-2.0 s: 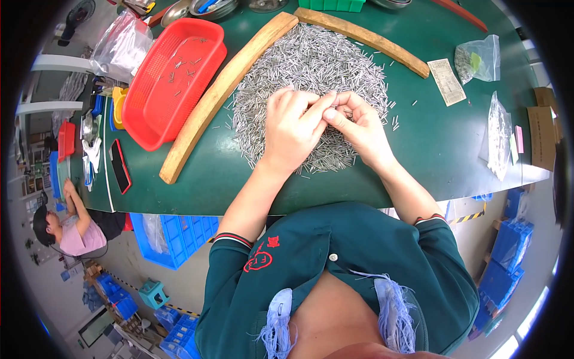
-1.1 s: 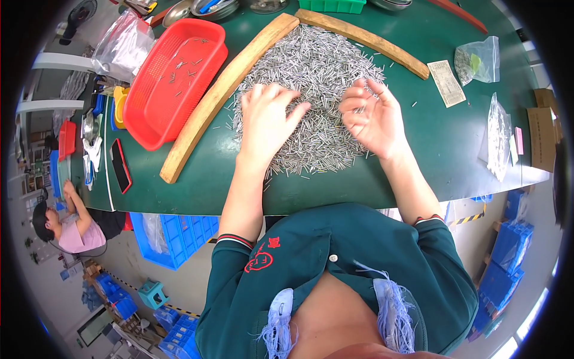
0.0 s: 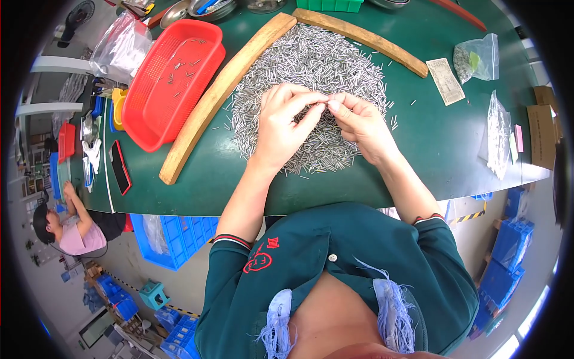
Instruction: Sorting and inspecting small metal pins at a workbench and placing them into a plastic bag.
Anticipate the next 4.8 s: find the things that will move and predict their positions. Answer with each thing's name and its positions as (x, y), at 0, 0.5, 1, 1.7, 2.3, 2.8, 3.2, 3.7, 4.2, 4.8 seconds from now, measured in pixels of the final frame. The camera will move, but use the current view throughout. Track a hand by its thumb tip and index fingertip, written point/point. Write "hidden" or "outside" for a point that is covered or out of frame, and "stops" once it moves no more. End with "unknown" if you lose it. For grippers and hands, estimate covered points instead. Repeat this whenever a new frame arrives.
small bunch of metal pins: hidden hidden hidden hidden hidden hidden hidden (299, 98) (316, 94) (325, 96)
left hand: (318, 107)/(321, 98) (321, 109)/(322, 100) (326, 114)/(326, 108) (320, 109)/(319, 105) (320, 110)/(320, 105) (322, 112)/(323, 103) (330, 116)/(330, 97) (301, 104)/(295, 96) (308, 99)/(309, 93) (310, 102)/(315, 91)
right hand: (332, 103)/(324, 105) (332, 105)/(336, 113) (333, 108)/(335, 118) (335, 101)/(330, 115) (337, 95)/(325, 110) (332, 102)/(326, 114) (334, 98)/(324, 112) (345, 88)/(337, 101) (348, 90)/(339, 101) (338, 97)/(330, 104)

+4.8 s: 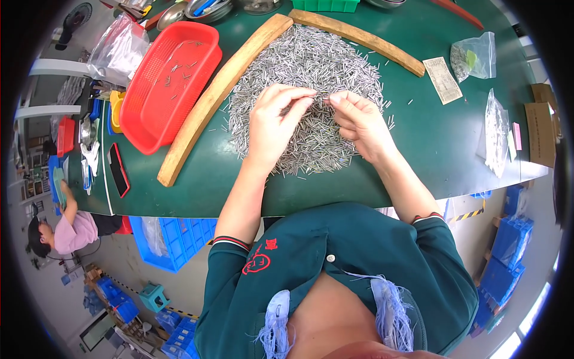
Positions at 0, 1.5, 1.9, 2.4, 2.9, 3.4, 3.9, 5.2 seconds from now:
left hand: (307, 103)/(311, 91) (316, 109)/(312, 73) (323, 112)/(310, 73) (325, 111)/(333, 87) (322, 113)/(311, 97) (323, 111)/(315, 103) (313, 107)/(321, 88) (309, 106)/(324, 88)
right hand: (334, 97)/(327, 104) (327, 107)/(321, 106) (336, 96)/(325, 106) (345, 89)/(333, 94) (340, 92)/(327, 98) (331, 103)/(322, 109) (337, 95)/(326, 105) (333, 101)/(328, 105)

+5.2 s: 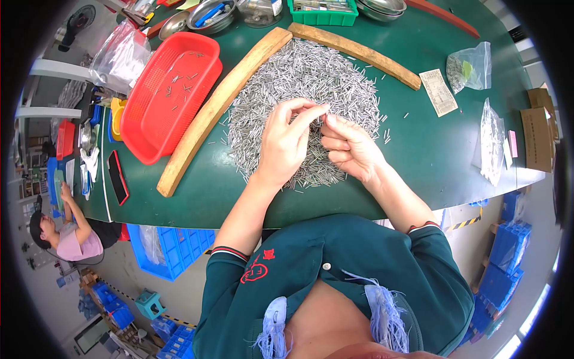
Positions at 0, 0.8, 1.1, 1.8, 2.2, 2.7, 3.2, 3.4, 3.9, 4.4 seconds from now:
small bunch of metal pins: (325, 114) (307, 116) (308, 118) (323, 120) (322, 120) (325, 119) hidden hidden hidden hidden
left hand: (307, 121)/(322, 104) (294, 108)/(304, 110) (294, 107)/(306, 113) (311, 122)/(318, 111) (313, 121)/(317, 111) (314, 122)/(317, 109) (286, 119)/(280, 112) (309, 133)/(304, 123) (308, 120)/(309, 112) (315, 125)/(316, 113)
right hand: (330, 116)/(326, 120) (327, 121)/(314, 123) (328, 122)/(315, 125) (329, 117)/(321, 124) (329, 119)/(322, 125) (331, 116)/(320, 124) (367, 91)/(364, 113) (365, 91)/(356, 106) (327, 120)/(318, 121) (326, 122)/(320, 122)

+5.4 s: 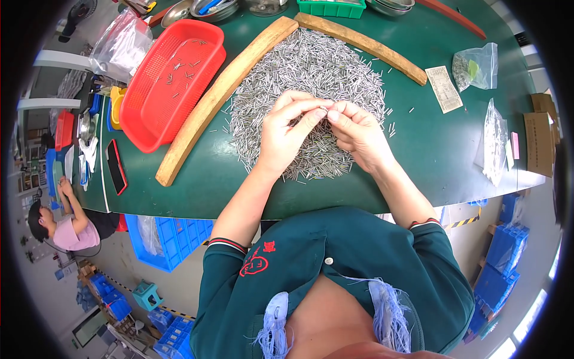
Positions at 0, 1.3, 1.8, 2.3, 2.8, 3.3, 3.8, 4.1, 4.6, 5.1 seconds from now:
left hand: (320, 114)/(325, 102) (322, 115)/(328, 104) (323, 117)/(328, 98) (319, 125)/(309, 105) (314, 111)/(314, 105) (312, 107)/(319, 101) (314, 106)/(322, 101) (318, 109)/(321, 100) (317, 109)/(319, 88) (316, 110)/(315, 83)
right hand: (333, 113)/(327, 114) (335, 115)/(327, 112) (337, 107)/(329, 116) (345, 97)/(333, 104) (355, 94)/(347, 112) (334, 110)/(321, 113) (335, 112)/(323, 113) (333, 111)/(323, 110) (342, 101)/(333, 110) (342, 106)/(333, 109)

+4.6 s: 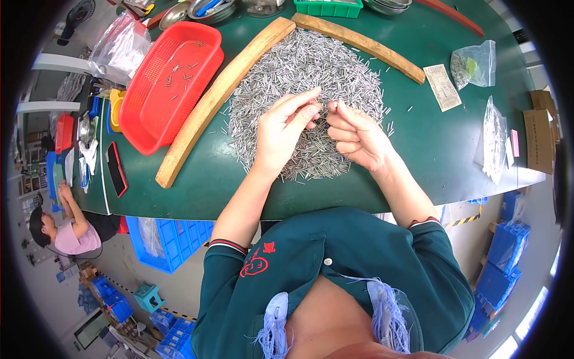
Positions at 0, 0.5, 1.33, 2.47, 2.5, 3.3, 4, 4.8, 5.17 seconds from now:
small bunch of metal pins: (320, 106) (322, 108) (321, 108) (327, 110) (327, 110) (312, 107) (327, 112) (340, 127) hidden
left hand: (315, 109)/(316, 88) (314, 110)/(312, 84) (315, 110)/(315, 87) (323, 113)/(325, 88) (322, 113)/(325, 89) (314, 111)/(317, 91) (320, 115)/(315, 86) (319, 116)/(317, 90) (295, 98)/(285, 88)
right hand: (340, 101)/(331, 110) (339, 106)/(331, 109) (343, 105)/(339, 110) (331, 109)/(328, 116) (331, 109)/(329, 116) (336, 107)/(329, 112) (333, 111)/(327, 116) (336, 104)/(340, 123) (352, 90)/(344, 100)

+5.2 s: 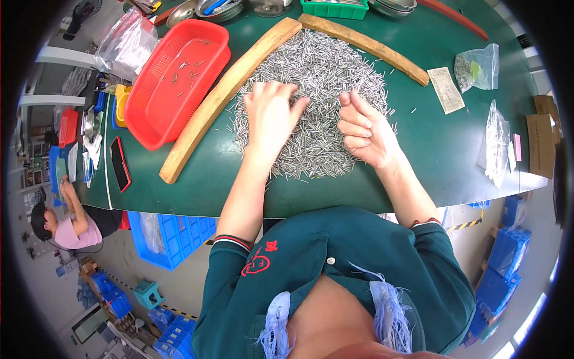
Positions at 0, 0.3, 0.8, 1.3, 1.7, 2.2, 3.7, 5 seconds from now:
small bunch of metal pins: hidden (319, 99) (325, 103) (341, 107) (335, 107) (334, 113) (334, 109) (353, 108)
left hand: (301, 98)/(291, 87) (315, 106)/(313, 98) (320, 109)/(323, 99) (314, 105)/(315, 98) (324, 113)/(328, 106) (326, 114)/(326, 108) (325, 112)/(330, 98) (315, 109)/(316, 100)
right hand: (357, 90)/(349, 100) (350, 97)/(332, 101) (341, 103)/(331, 109) (346, 106)/(342, 109) (343, 104)/(338, 104) (336, 110)/(319, 114) (337, 107)/(330, 116) (353, 99)/(351, 109)

